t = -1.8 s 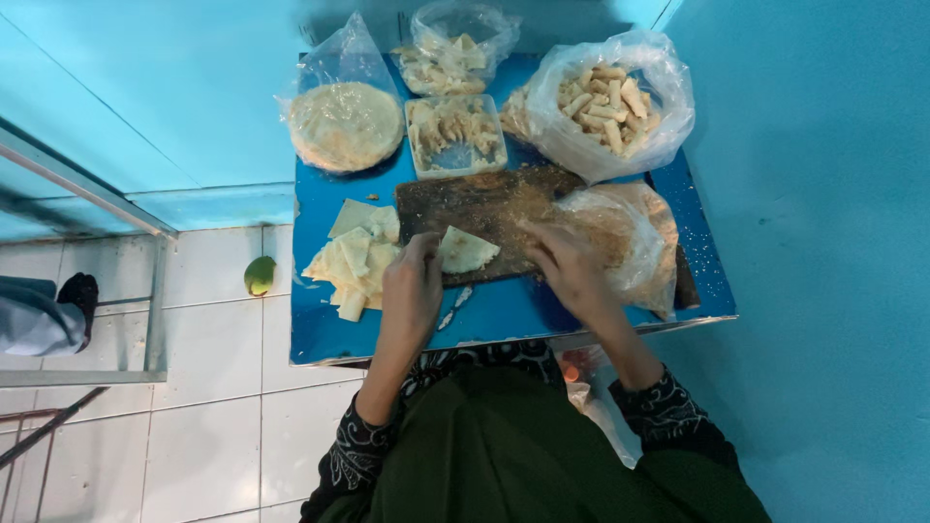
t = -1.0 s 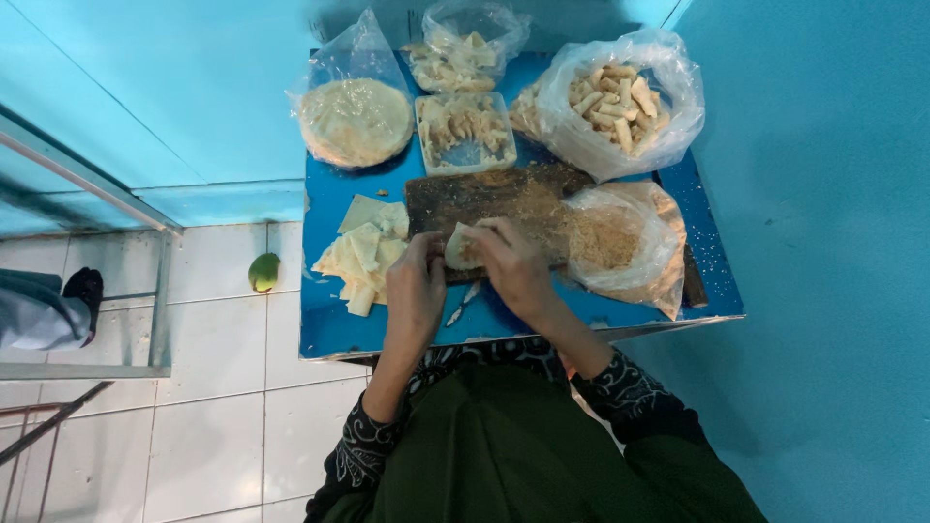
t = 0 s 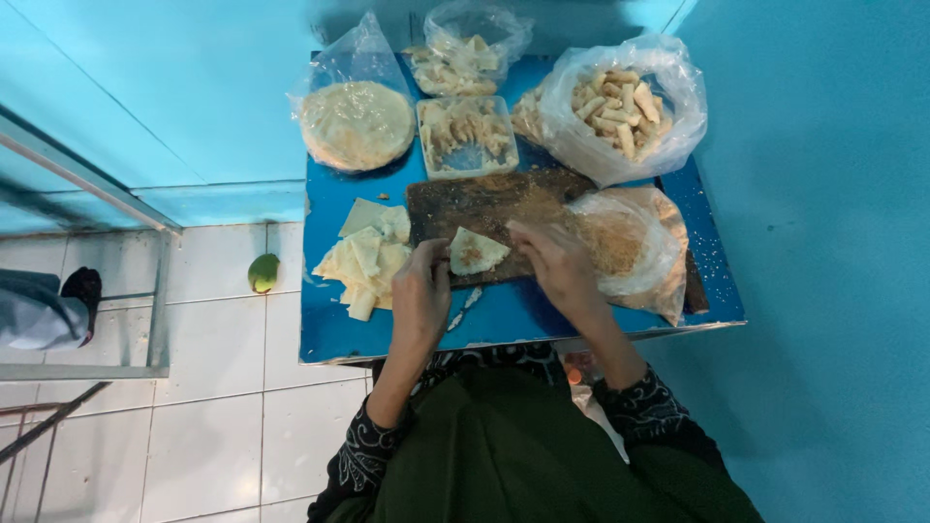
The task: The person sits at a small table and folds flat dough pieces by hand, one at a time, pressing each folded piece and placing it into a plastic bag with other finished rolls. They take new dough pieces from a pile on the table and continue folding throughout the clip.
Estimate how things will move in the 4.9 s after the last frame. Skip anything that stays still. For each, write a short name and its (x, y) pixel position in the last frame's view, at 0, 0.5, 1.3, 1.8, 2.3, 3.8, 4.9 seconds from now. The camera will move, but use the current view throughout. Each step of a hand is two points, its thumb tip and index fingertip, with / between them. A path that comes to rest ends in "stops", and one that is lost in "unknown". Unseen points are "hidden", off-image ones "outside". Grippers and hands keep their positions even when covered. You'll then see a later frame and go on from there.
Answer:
right hand: (525, 247)/(514, 221) (486, 249)/(479, 227) (551, 240)/(552, 221) (480, 243)/(471, 229) (480, 247)/(475, 242) (476, 260)/(470, 249) (474, 255)/(479, 242)

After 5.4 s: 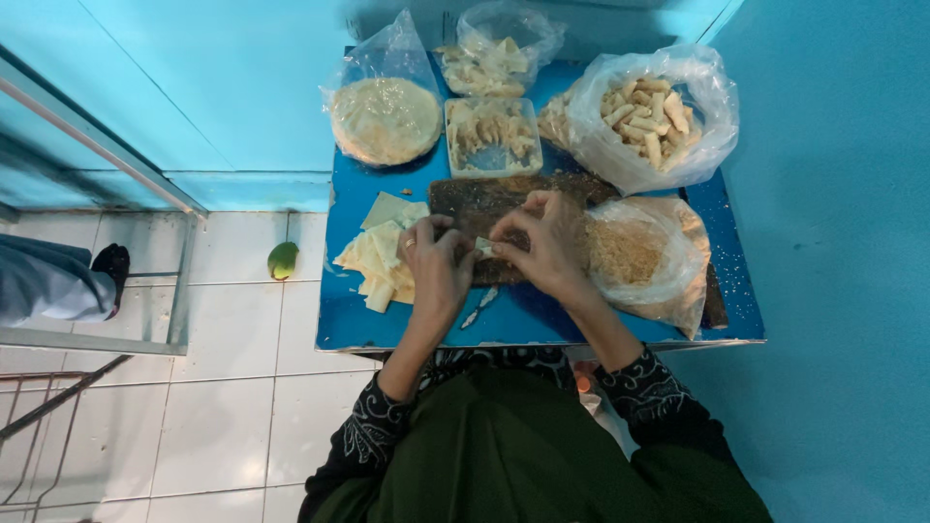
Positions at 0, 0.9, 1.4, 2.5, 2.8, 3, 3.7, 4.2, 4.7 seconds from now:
fan-shaped dough wrapper: (484, 248) (474, 242) (585, 194) hidden hidden hidden hidden hidden hidden
small four-sided dough wrapper: (387, 209) (387, 209) (387, 209) (392, 184) (465, 265) (476, 261) (484, 258) (491, 256) (498, 258)
left hand: (474, 256)/(467, 247) (454, 255)/(448, 245) (386, 253)/(382, 239) (379, 272)/(357, 261) (388, 264)/(371, 259) (400, 258)/(383, 242) (455, 288)/(467, 264) (465, 284)/(474, 262) (466, 269)/(476, 255)
right hand: (495, 252)/(502, 238) (486, 247)/(482, 236) (600, 202)/(601, 190) (393, 176)/(397, 166) (460, 256)/(457, 235) (496, 236)/(493, 215) (503, 216)/(486, 223) (528, 259)/(511, 243) (632, 264)/(629, 241)

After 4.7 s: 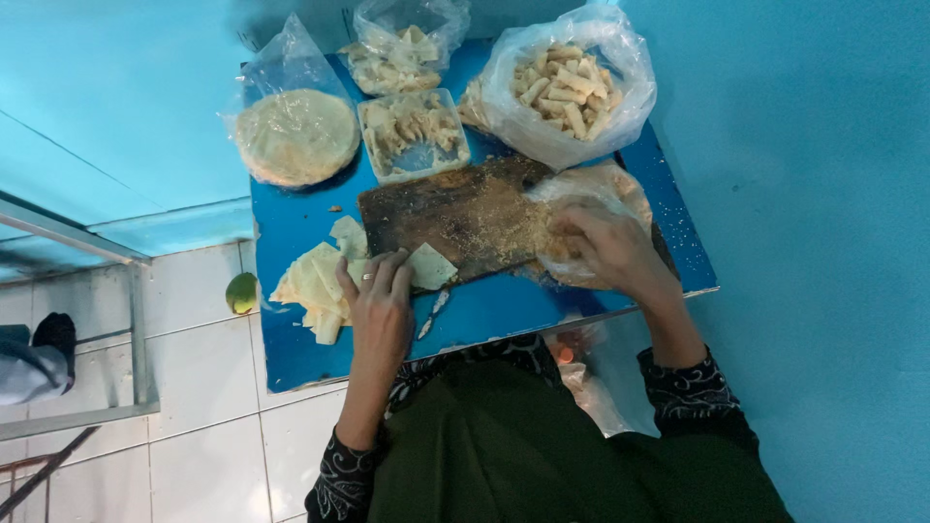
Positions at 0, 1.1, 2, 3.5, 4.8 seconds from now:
small four-sided dough wrapper: (430, 267) (416, 270) (422, 274) (411, 266) (417, 267)
left hand: (398, 285)/(406, 268) (399, 292)/(392, 290) (409, 288)/(405, 268) (408, 294)/(404, 289) (407, 277)/(394, 277)
right hand: (569, 247)/(561, 223) (416, 291)/(406, 274) (441, 274)/(439, 252) (431, 289)/(425, 271) (426, 272)/(435, 258)

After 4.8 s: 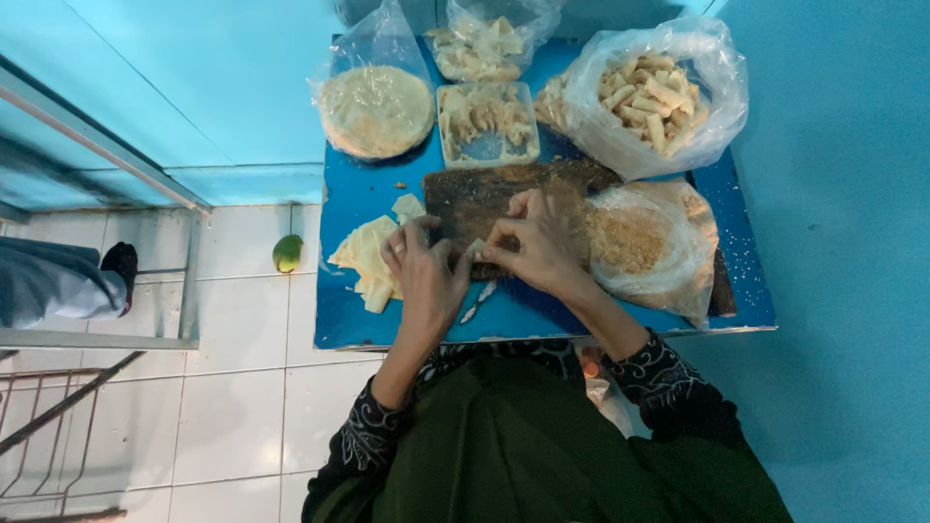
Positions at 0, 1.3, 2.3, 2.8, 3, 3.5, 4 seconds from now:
small four-sided dough wrapper: (477, 251) (470, 241) (469, 247) (460, 237) (462, 243) (465, 244) hidden
left hand: (467, 260)/(454, 258) (455, 256)/(463, 235) (451, 267)/(463, 266) (443, 257)/(458, 256) (444, 261)/(456, 264) (452, 265)/(461, 266) (473, 276)/(464, 241)
right hand: (484, 258)/(496, 246) (475, 254)/(482, 246) (508, 162)/(512, 152) (483, 252)/(453, 251) (500, 246)/(468, 257) (504, 235)/(482, 225) (605, 163)/(616, 134)

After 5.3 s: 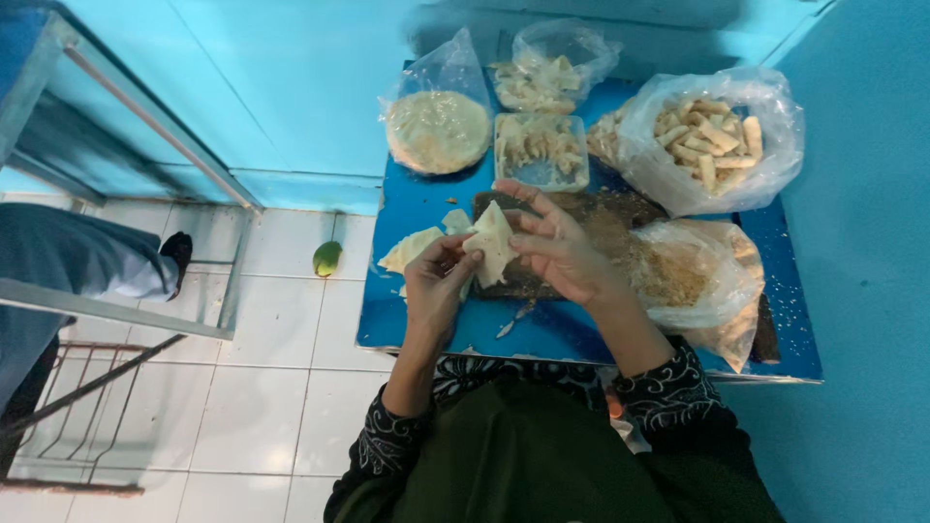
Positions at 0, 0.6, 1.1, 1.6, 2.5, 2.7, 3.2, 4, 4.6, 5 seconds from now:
triangular dough wrapper: (491, 243) (550, 227) (542, 250) (532, 249) (519, 246) (524, 253) (532, 257) (526, 255) (533, 262) (541, 267)
left hand: (479, 255)/(476, 235) (504, 247)/(493, 227) (521, 251)/(517, 233) (518, 284)/(523, 263) (507, 282)/(514, 258) (509, 286)/(515, 264) (508, 284)/(518, 269) (505, 267)/(501, 258) (507, 277)/(513, 260) (517, 273)/(525, 252)
right hand: (517, 241)/(503, 189) (567, 234)/(552, 192) (561, 257)/(566, 200) (571, 255)/(532, 231) (541, 254)/(514, 238) (555, 267)/(533, 252) (680, 289)/(679, 257) (529, 274)/(526, 257) (551, 268)/(557, 260) (560, 268)/(553, 254)

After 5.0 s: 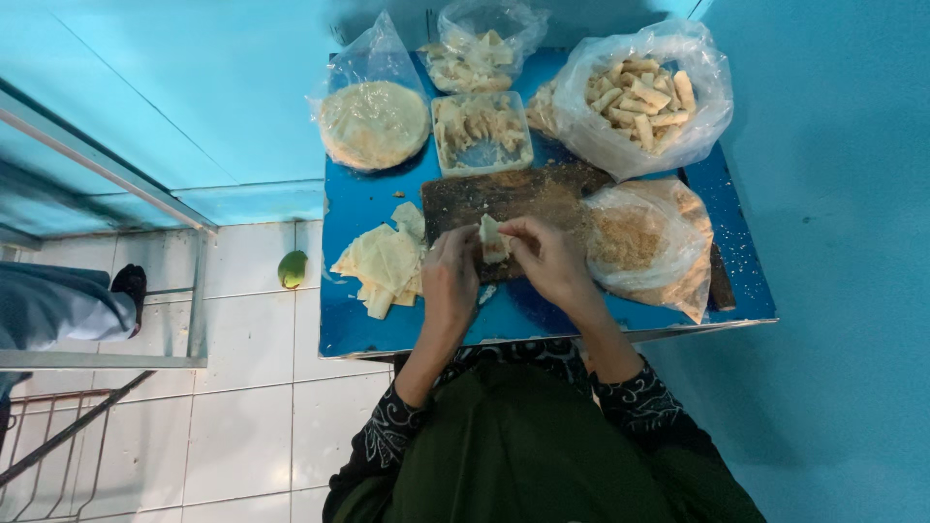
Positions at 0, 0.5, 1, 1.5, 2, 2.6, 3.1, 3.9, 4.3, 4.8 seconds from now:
left hand: (469, 250)/(473, 227) (485, 232)/(490, 202) (488, 231)/(484, 198) (480, 236)/(476, 206) (475, 237)/(476, 209) (484, 240)/(488, 222) (486, 256)/(486, 236) (484, 250)/(483, 245) (482, 239)/(479, 235) (481, 245)/(477, 236)
right hand: (512, 239)/(504, 225) (522, 237)/(509, 226) (519, 236)/(508, 228) (515, 240)/(507, 228) (505, 252)/(492, 242) (516, 239)/(512, 227) (516, 247)/(510, 235) (505, 243)/(508, 237) (505, 238)/(516, 233) (505, 235)/(505, 229)

